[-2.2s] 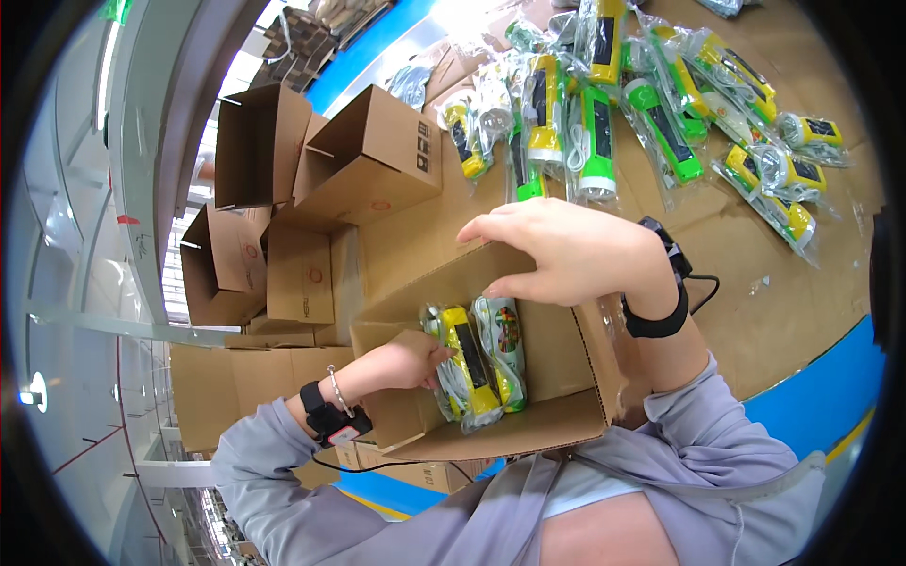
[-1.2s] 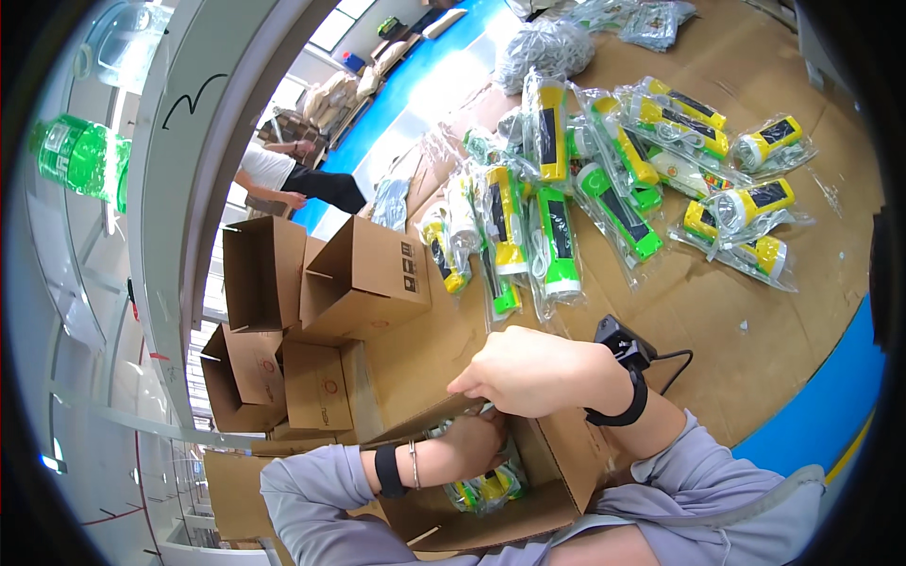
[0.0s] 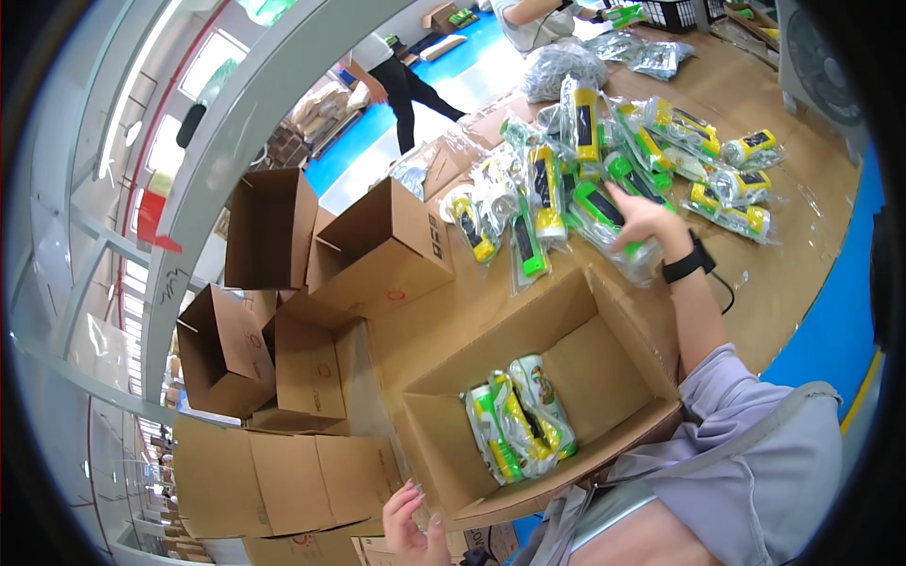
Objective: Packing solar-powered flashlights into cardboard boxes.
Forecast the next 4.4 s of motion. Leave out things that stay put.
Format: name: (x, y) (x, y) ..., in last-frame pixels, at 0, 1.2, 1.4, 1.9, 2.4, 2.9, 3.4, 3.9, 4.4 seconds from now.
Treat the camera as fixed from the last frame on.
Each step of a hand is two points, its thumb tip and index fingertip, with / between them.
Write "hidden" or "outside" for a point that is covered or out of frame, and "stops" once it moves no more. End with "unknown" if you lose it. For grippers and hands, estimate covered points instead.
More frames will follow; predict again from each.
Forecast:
bagged green flashlight: (612, 224) (724, 203) (680, 302) (600, 359) (591, 371) (586, 381) (553, 366) (570, 358) (586, 373)
left hand: (436, 514)/(420, 495) (529, 491)/(474, 476) (531, 487)/(475, 479) (541, 488)/(484, 488) (539, 490)/(481, 493) (536, 492)/(480, 496) (535, 492)/(478, 497) (523, 488)/(477, 501) (523, 489)/(481, 501)
right hand: (615, 248)/(611, 185) (698, 188)/(712, 191) (635, 315)/(671, 288) (541, 372)/(581, 342) (586, 407)/(613, 386) (562, 396)/(611, 373) (539, 374)/(565, 378) (544, 363)/(583, 360) (585, 416)/(623, 395)

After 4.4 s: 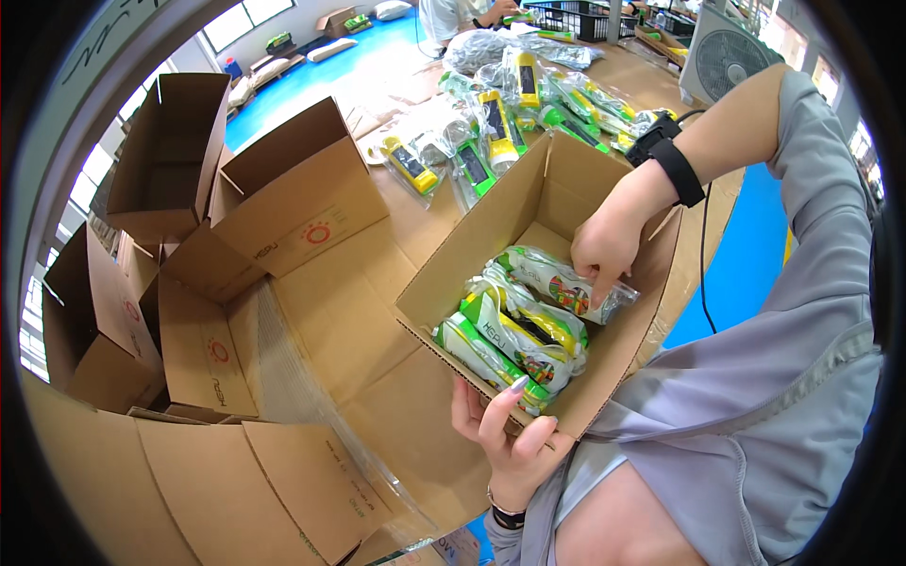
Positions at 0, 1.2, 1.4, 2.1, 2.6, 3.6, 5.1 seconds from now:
bagged yellow flashlight: (525, 79) (525, 79) (522, 79) (552, 94) (629, 189) (604, 191) (562, 249)
left hand: (571, 401)/(551, 421) (557, 392)/(523, 412) (554, 397)/(513, 422) (568, 395)/(506, 425) unknown
right hand: (591, 311)/(617, 284) (553, 74)/(556, 74) (511, 99)/(521, 78) (545, 77)/(541, 81) (629, 143)/(609, 153) (618, 216)/(621, 180) (580, 271)/(590, 251)

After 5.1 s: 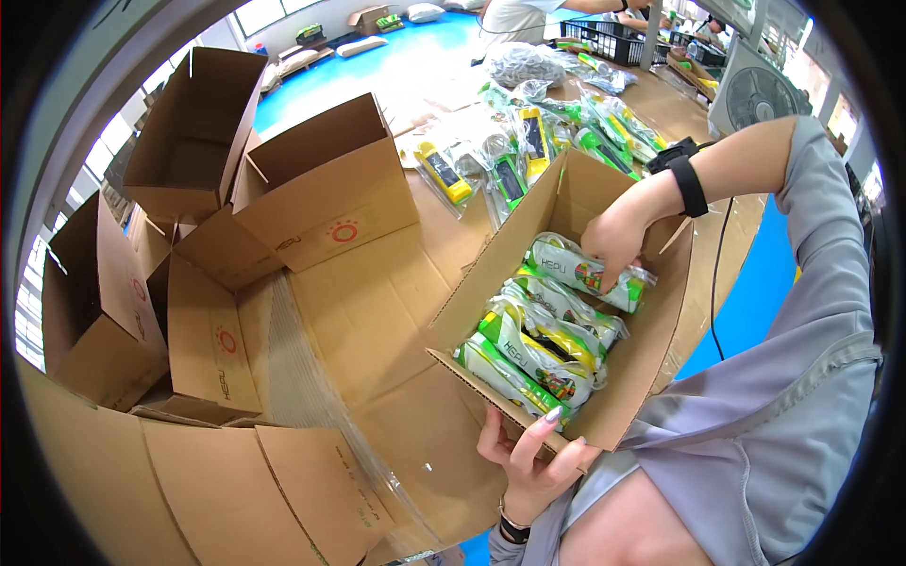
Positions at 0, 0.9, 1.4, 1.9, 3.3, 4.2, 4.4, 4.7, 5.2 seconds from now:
open cardboard box: (563, 304) (594, 284) (606, 268) (608, 276) (557, 306) (559, 303) (558, 300) (561, 300) (605, 270)
bagged green flashlight: (625, 150) (625, 150) (649, 217) (668, 232) (621, 232) (582, 250) (579, 249) (575, 245) (655, 261)
bagged yellow flashlight: (687, 180) (687, 180) (687, 180) (687, 180) (687, 180) hidden hidden hidden (672, 192)
left hand: (596, 425)/(587, 440) (567, 420)/(542, 449) (572, 415)/(535, 449) (568, 411)/(540, 446) (597, 427)/(584, 443) (595, 421)/(591, 446) (595, 417)/(589, 443) (586, 420)/(559, 447) (555, 423)/(495, 430)
right hand: (604, 297)/(615, 277) (598, 140)/(606, 133) (646, 240)/(621, 217) (652, 232)/(658, 222) (599, 255)/(597, 222) (630, 287)/(612, 252) (625, 286)/(609, 256) (612, 285)/(602, 261) (683, 188)/(682, 185)

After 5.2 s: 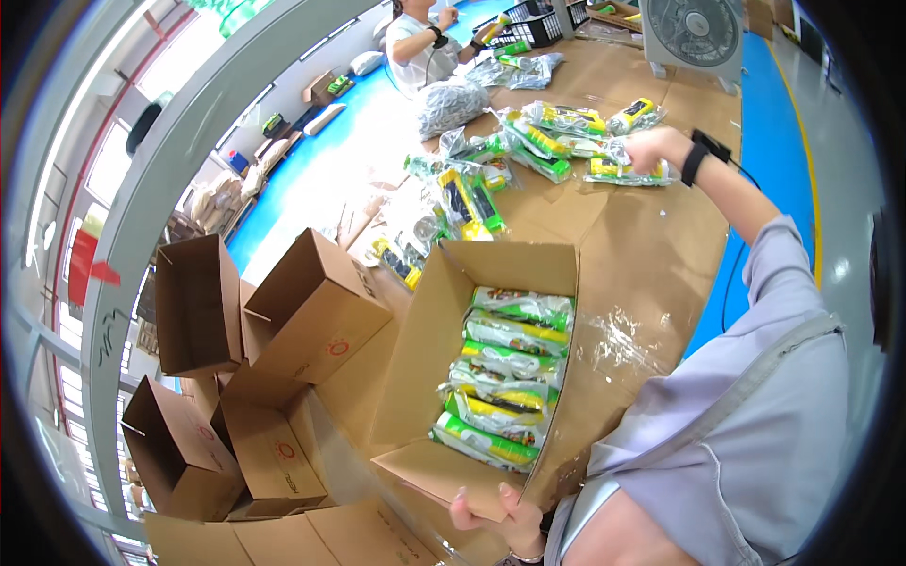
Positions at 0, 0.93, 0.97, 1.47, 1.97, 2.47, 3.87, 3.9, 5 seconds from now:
open cardboard box: (484, 375) (522, 344) (523, 348) (541, 350) (533, 349) (533, 353) (540, 338) stops
bagged yellow flashlight: (630, 171) (630, 184) (628, 179) (539, 304) (518, 388) (493, 416) (496, 406) stops
left hand: (502, 486)/(451, 497) (508, 491)/(456, 496) (509, 491)/(458, 495) (534, 460)/(477, 450) (560, 473)/(492, 436) (556, 467)/(494, 429) (533, 489)/(475, 470) (533, 491)/(478, 475) (537, 498)/(493, 493)
right hand: (636, 167)/(635, 162) (638, 222)/(618, 195) (639, 219)/(618, 191) (595, 301)/(574, 257) (499, 392)/(501, 353) (505, 437)/(514, 380) (430, 148)/(415, 152) (474, 131)/(459, 133) (633, 168)/(619, 145)

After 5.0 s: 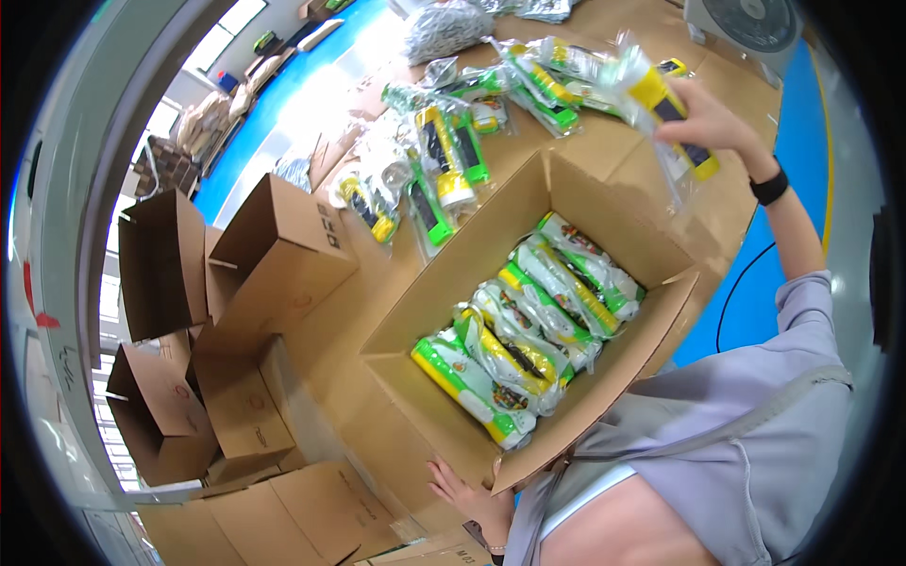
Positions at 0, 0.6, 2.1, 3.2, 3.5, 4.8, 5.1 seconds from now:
bagged yellow flashlight: (665, 113) (509, 319) (492, 365) stops
bagged yellow flashlight: (668, 69) (668, 69) (654, 81) (572, 259) (503, 327) (525, 318) (514, 328)
left hand: (500, 465)/(458, 454) (504, 457)/(475, 446) (481, 467)/(466, 458) (488, 473)/(475, 463) (494, 470)/(483, 459) (491, 465)/(481, 457) (475, 470)/(467, 460)
right hand: (663, 140)/(651, 108) (526, 320)/(533, 283) (667, 65)/(651, 54) (604, 297)/(589, 288) (535, 352)/(538, 344) (551, 313)/(509, 300) (597, 387)/(577, 361)

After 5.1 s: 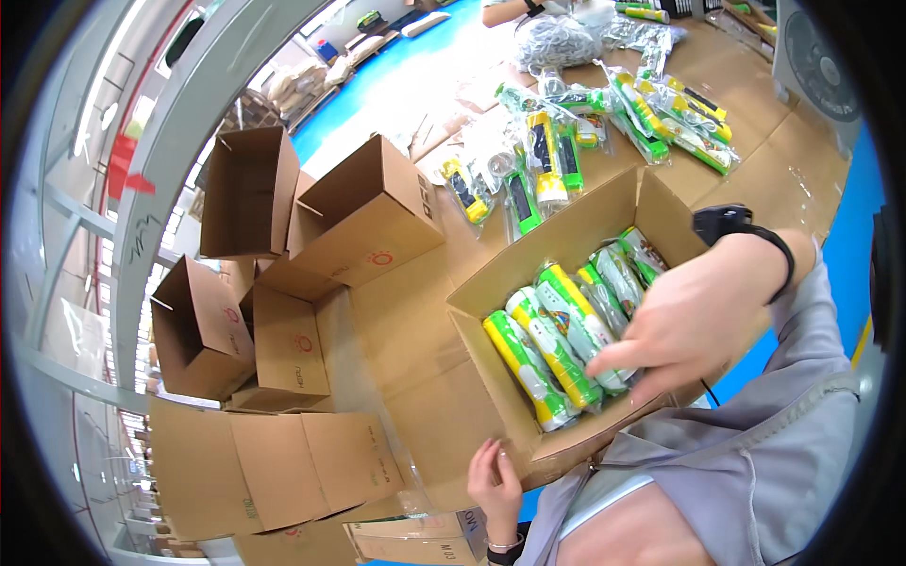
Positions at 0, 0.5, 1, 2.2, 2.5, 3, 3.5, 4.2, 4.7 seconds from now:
bagged yellow flashlight: (545, 158) (545, 158) (545, 158) (637, 64) (753, 123) (698, 171) (639, 237) (546, 362) (526, 293)
left hand: (501, 458)/(496, 446) (597, 341)/(607, 300) (572, 397)/(605, 364) (664, 67)/(620, 69) (757, 140)/(719, 94) (676, 210)/(647, 98) (416, 363)/(375, 280) (506, 367)/(482, 288) (530, 378)/(510, 397)
right hand: (648, 383)/(634, 360) (675, 156)/(662, 135) (644, 215)/(601, 192) (676, 139)/(648, 99) (743, 160)/(718, 121) (695, 228)/(675, 161) (643, 235)/(616, 211) (580, 413)/(542, 352) (516, 320)/(511, 290)

